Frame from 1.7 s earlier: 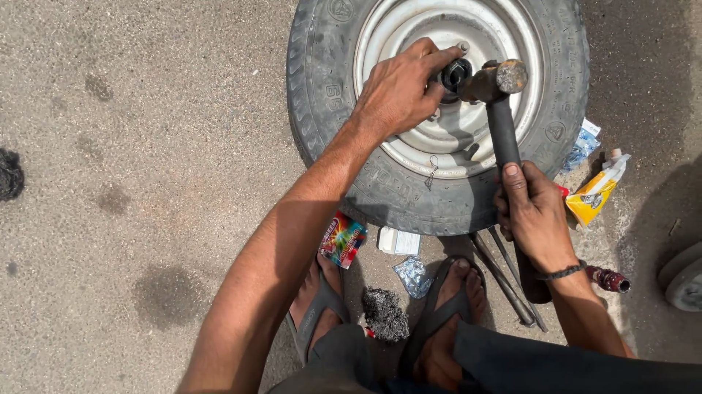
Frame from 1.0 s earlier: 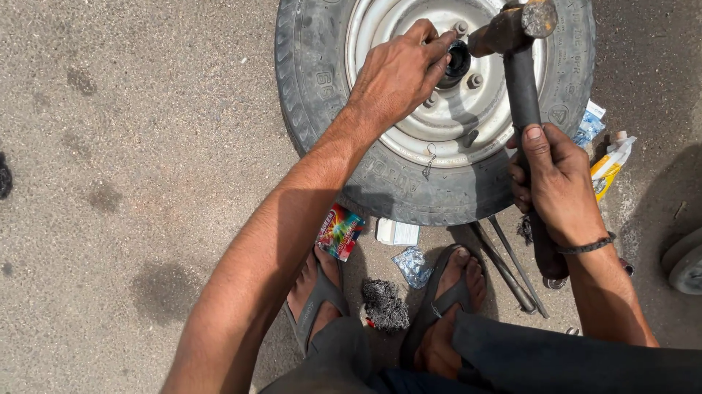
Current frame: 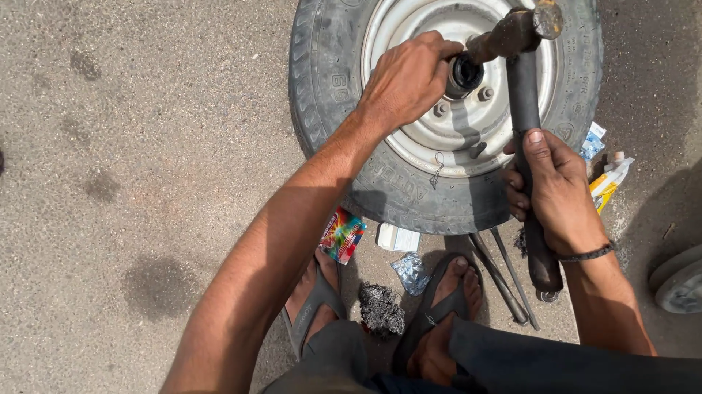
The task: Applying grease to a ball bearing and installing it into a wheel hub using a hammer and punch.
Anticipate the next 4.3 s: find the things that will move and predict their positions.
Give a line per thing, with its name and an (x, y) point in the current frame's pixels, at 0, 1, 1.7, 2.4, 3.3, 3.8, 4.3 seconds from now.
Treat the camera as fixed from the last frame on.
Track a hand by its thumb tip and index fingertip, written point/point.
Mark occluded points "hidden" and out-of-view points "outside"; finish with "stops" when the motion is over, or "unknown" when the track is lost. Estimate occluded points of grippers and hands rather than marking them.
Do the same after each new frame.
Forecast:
ball-peen hammer with black handle: (526, 123) (508, 123) (524, 142) (531, 145) (521, 140) (509, 122) (520, 124)
left hand: (436, 60)/(453, 46) (418, 57)/outside (453, 85)/(455, 51) (452, 85)/(454, 48) (446, 66)/(447, 51) (442, 63)/(440, 44) (422, 67)/(444, 53)
right hand: (531, 133)/(511, 157) (507, 136)/(497, 158) (528, 152)/(512, 171) (530, 153)/(515, 173) (523, 151)/(514, 168) (517, 129)/(507, 152) (524, 125)/(508, 148)

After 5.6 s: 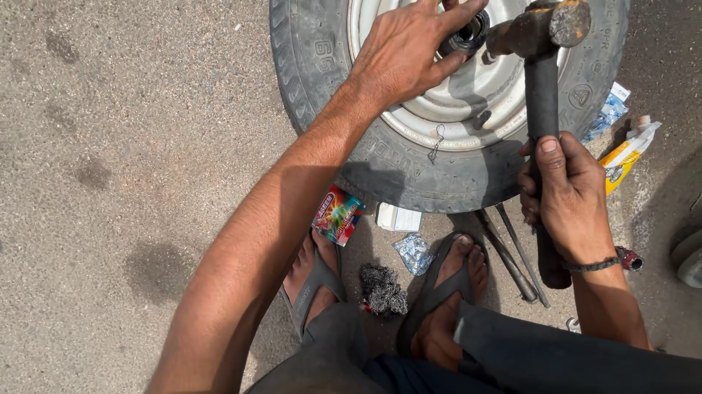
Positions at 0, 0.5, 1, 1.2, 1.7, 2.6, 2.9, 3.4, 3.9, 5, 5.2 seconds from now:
ball-peen hammer with black handle: (543, 123) (533, 104) (535, 107) (533, 99) (545, 91) (539, 96) (534, 102) (532, 85) (532, 97) (530, 111) (513, 110)
left hand: (457, 53)/outside (464, 50)/outside (455, 38)/(465, 4) (457, 41)/(467, 3) (456, 40)/(457, 2) (429, 11)/(438, 2) (428, 14)/outside (426, 12)/(425, 12) (419, 6)/outside (425, 11)/outside outside
right hand: (544, 141)/(522, 158) (536, 115)/(514, 137) (545, 113)/(517, 137) (544, 109)/(515, 133) (547, 99)/(525, 129) (543, 107)/(523, 133) (536, 115)/(516, 139) (535, 98)/(519, 124) (529, 108)/(518, 135) (520, 122)/(513, 142) (511, 118)/(501, 138)

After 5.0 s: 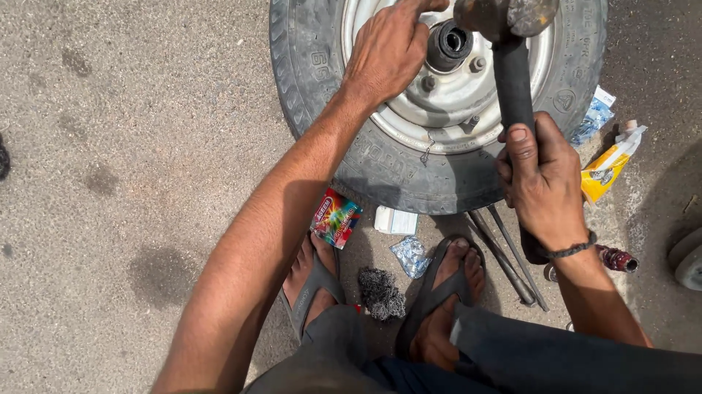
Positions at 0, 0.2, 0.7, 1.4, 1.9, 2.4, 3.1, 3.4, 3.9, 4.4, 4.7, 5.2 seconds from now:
ball-peen hammer with black handle: (518, 115) (502, 115) (535, 74) (500, 117) (531, 106) (503, 94) (558, 84) (555, 108) (506, 106) (631, 194) (600, 200) (606, 212)
grey-black wad of cotton waste: (380, 293) (380, 293) (380, 293) (380, 293) (380, 293) (380, 293) (380, 293) (380, 293) (380, 293) (404, 304) (405, 304) (479, 198)
left hand: (416, 25)/(441, 1) (408, 13)/outside (412, 14)/(409, 6) (404, 9)/outside (402, 16)/outside (404, 16)/(404, 10) (405, 10)/outside (399, 13)/outside (400, 1)/outside (406, 300)/(422, 272) (382, 305)/(390, 295) (453, 258)/(468, 199)
right hand: (508, 125)/(504, 145) (500, 121)/(492, 142) (534, 89)/(515, 114) (499, 129)/(495, 152) (528, 125)/(510, 143) (503, 108)/(497, 126) (550, 106)/(521, 125) (541, 123)/(520, 142) (508, 120)/(504, 135) (646, 199)/(637, 191) (563, 217)/(569, 209) (475, 220)/(466, 208)

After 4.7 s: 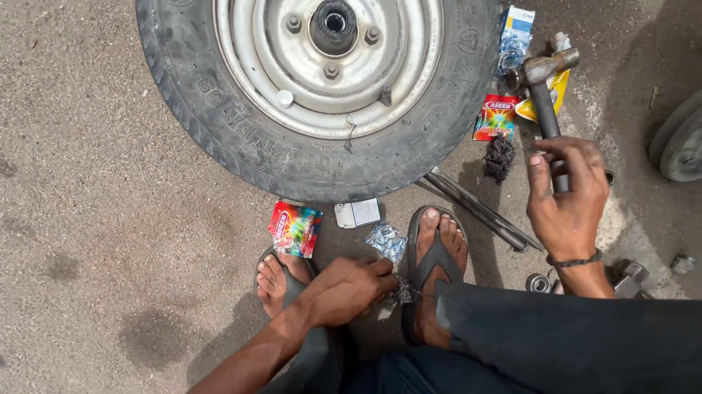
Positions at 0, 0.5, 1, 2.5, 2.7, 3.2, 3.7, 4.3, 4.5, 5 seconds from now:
ball-peen hammer with black handle: (552, 137) (546, 152) stops
grey-black wad of cotton waste: (399, 293) (428, 168) (400, 34) (357, 17) (380, 36) (372, 33) (385, 31) (374, 31) (387, 22) (397, 14)
left hand: (376, 299)/(382, 287) (415, 235)/(409, 173) (352, 140)/(348, 89) (322, 116)/(320, 102) (323, 116)/(320, 104) stops
right hand: (525, 165)/(529, 155) (435, 192)/(426, 182) (399, 29)/outside (360, 0)/outside (378, 3)/outside (373, 1)/outside (385, 7)/outside (395, 51)/(361, 34) (392, 19)/(372, 2) (403, 17)/(388, 3)

